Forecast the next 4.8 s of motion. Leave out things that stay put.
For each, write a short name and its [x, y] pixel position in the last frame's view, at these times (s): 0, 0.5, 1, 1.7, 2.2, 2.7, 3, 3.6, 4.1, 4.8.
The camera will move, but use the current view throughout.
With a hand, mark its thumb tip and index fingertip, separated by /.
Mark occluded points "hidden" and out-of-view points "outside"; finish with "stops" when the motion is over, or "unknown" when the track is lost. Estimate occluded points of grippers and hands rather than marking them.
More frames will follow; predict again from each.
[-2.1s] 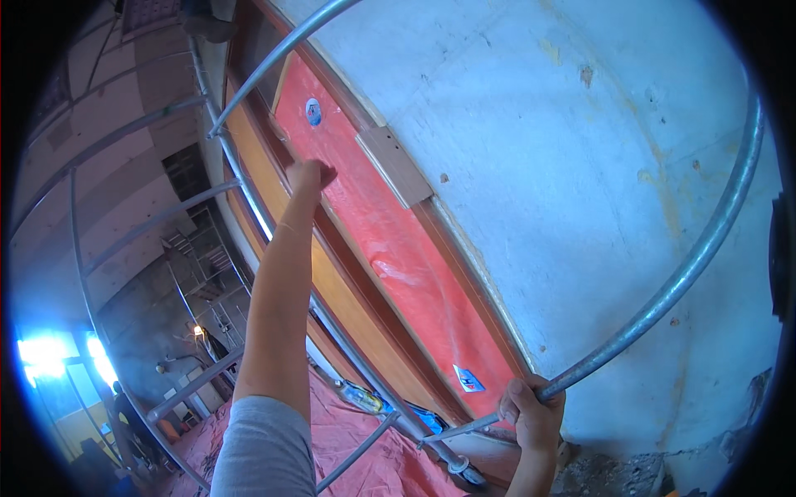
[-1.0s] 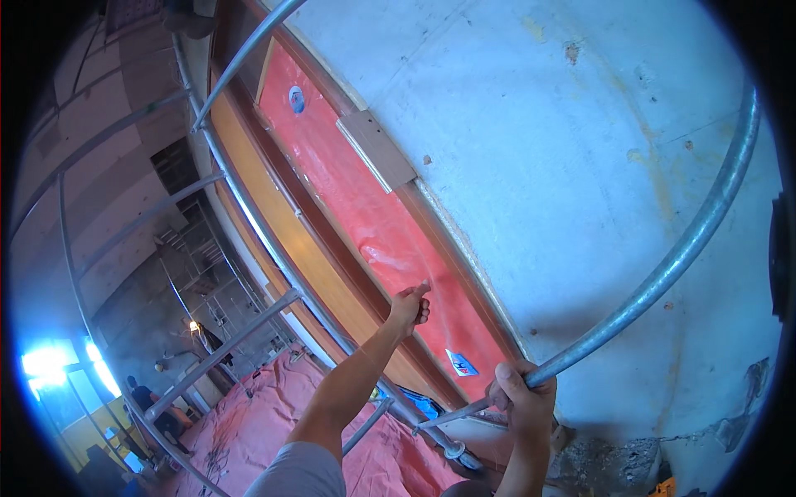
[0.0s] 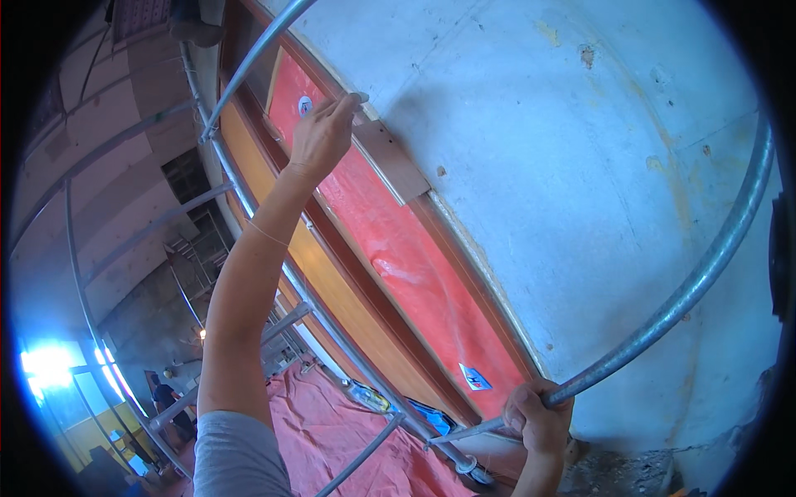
thin white string: [267, 234] [277, 237] [287, 224] [308, 278] hidden hidden hidden hidden hidden hidden
left hand: [347, 115]/[356, 100] [340, 125]/[332, 114] [348, 128]/[350, 134] [373, 176]/[375, 181] [406, 224]/[409, 224] [398, 222]/[392, 213] [398, 220]/[392, 207] [432, 372]/[438, 370] [464, 425]/[472, 428] [471, 423]/[476, 430]
right hand: [516, 390]/[522, 404] [516, 392]/[521, 403] [517, 393]/[521, 401] [516, 387]/[522, 407] [519, 384]/[522, 412] [519, 384]/[522, 411] [519, 382]/[521, 409] [518, 387]/[521, 405] [539, 390]/[533, 412] [561, 393]/[541, 423]

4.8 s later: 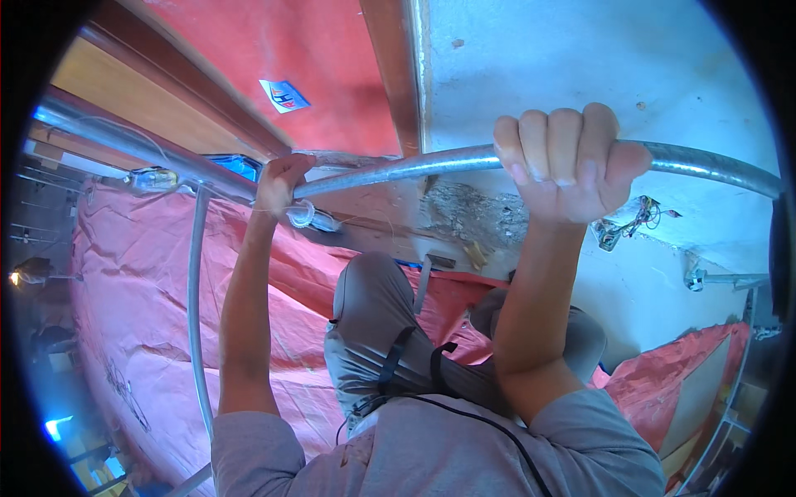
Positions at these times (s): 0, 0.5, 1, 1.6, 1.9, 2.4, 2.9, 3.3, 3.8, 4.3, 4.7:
left hand: [306, 159]/[313, 167] [303, 154]/[315, 158] [307, 148]/[316, 155] [299, 150]/[306, 146] [302, 155]/[313, 157] [318, 135]/[326, 142] [293, 138]/[304, 152] [294, 159]/[298, 153] [298, 138]/[306, 146] [295, 133]/[308, 139] [296, 133]/[309, 139]
right hand: [651, 155]/[591, 185] [607, 113]/[553, 125] [581, 94]/[524, 112] [564, 98]/[539, 114] [535, 107]/[513, 122] [481, 113]/[465, 133] [451, 145]/[439, 160] [453, 146]/[439, 157] [440, 129]/[433, 142] [429, 114]/[422, 126] [470, 114]/[458, 129]

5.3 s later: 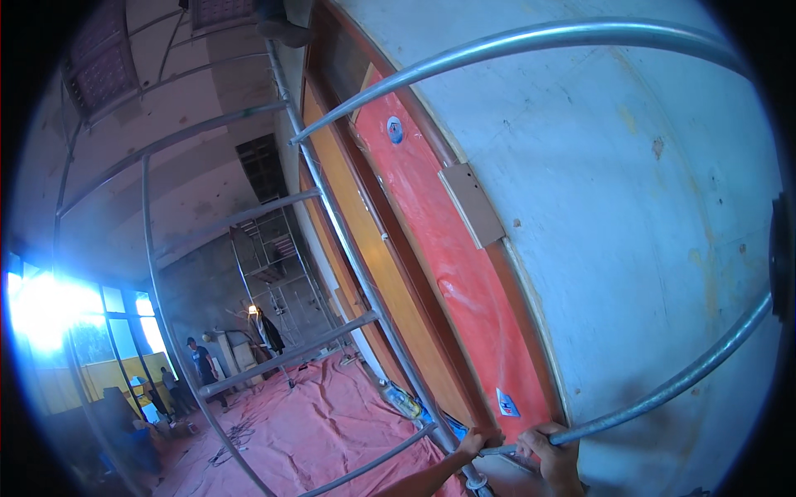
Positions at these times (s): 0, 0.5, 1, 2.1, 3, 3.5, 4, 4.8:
right hand: [529, 433]/[525, 441] [522, 435]/[519, 440] [523, 437]/[519, 444] [568, 423]/[542, 433] [569, 423]/[557, 439] [582, 418]/[563, 430] [580, 421]/[567, 438] unknown

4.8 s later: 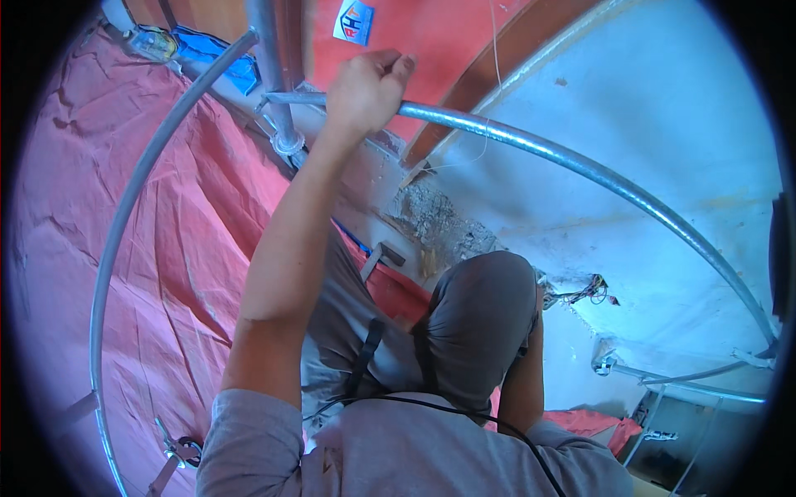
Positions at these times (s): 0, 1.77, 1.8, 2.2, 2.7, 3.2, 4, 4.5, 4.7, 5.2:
orange cordless drill: hidden hidden hidden [496, 287] [499, 230] [482, 228] [469, 216] stops
left hand: [412, 57]/[403, 66] [405, 79]/[397, 90] [406, 78]/[398, 90] [381, 79]/[377, 97] [375, 87]/[370, 105] [336, 158]/[337, 154] [422, 157]/[418, 152] [421, 161]/[414, 157] [418, 160]/[413, 156] [414, 158]/[410, 154]
right hand: [519, 277]/[520, 278] [463, 289]/[465, 290] [464, 290]/[465, 291] [481, 297]/[482, 299] [497, 242]/[490, 246] [476, 230]/[469, 229] [456, 212]/[449, 213] [456, 214]/[450, 216] [455, 214]/[448, 216] [457, 207]/[449, 209]

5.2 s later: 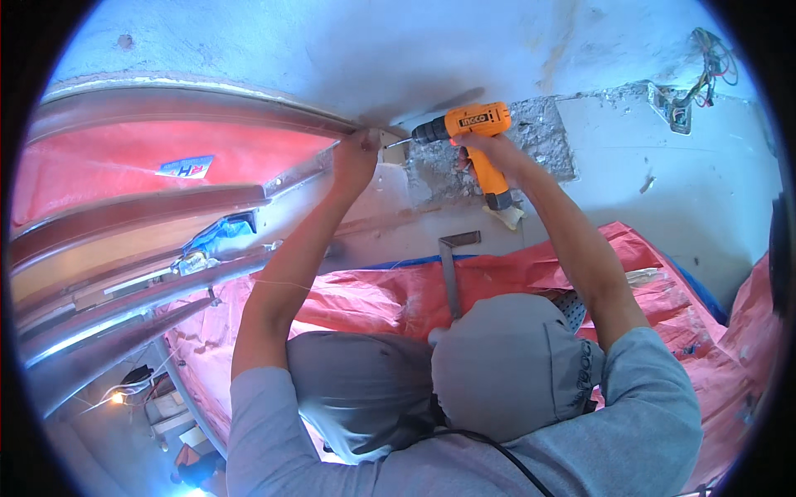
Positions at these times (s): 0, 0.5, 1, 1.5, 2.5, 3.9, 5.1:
orange cordless drill: [476, 127] [479, 126] [483, 131] [501, 165] [432, 228] [497, 286] [497, 286]
left hand: [375, 141]/[370, 141] [370, 142]/[366, 140] [374, 143]/[369, 138] [374, 160]/[365, 155] [352, 153]/[349, 147] [345, 133]/[353, 120] [375, 135]/[361, 123]
right hand: [458, 137]/[458, 144] [462, 140]/[464, 146] [463, 145]/[464, 151] [482, 179]/[485, 181] [449, 238]/[457, 215] [353, 143]/[363, 136] [423, 137]/[428, 136]

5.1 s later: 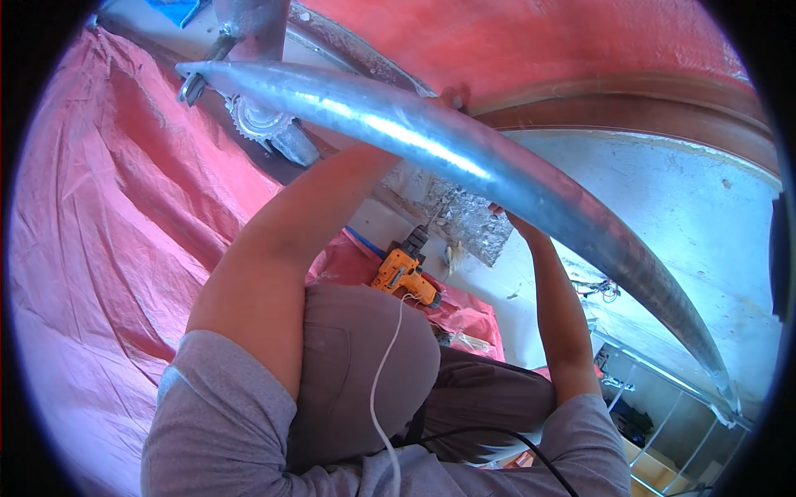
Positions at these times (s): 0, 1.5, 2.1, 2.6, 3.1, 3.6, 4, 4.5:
metal try square: [379, 271] [379, 271] [379, 271] [391, 260] [477, 221] [467, 208] [442, 194] [430, 190]
left hand: [453, 126]/[451, 102] [427, 115]/[429, 105] [418, 122]/[417, 109] [438, 126]/[434, 121] [432, 126]/[428, 122] [437, 127]/[434, 126] stops
right hand: [496, 185]/[488, 181] [413, 253]/[397, 241] [397, 269]/[389, 249] [395, 244]/[392, 227] [503, 222]/[475, 213] [473, 208]/[461, 190] [438, 191]/[434, 190] [427, 181]/[425, 185]

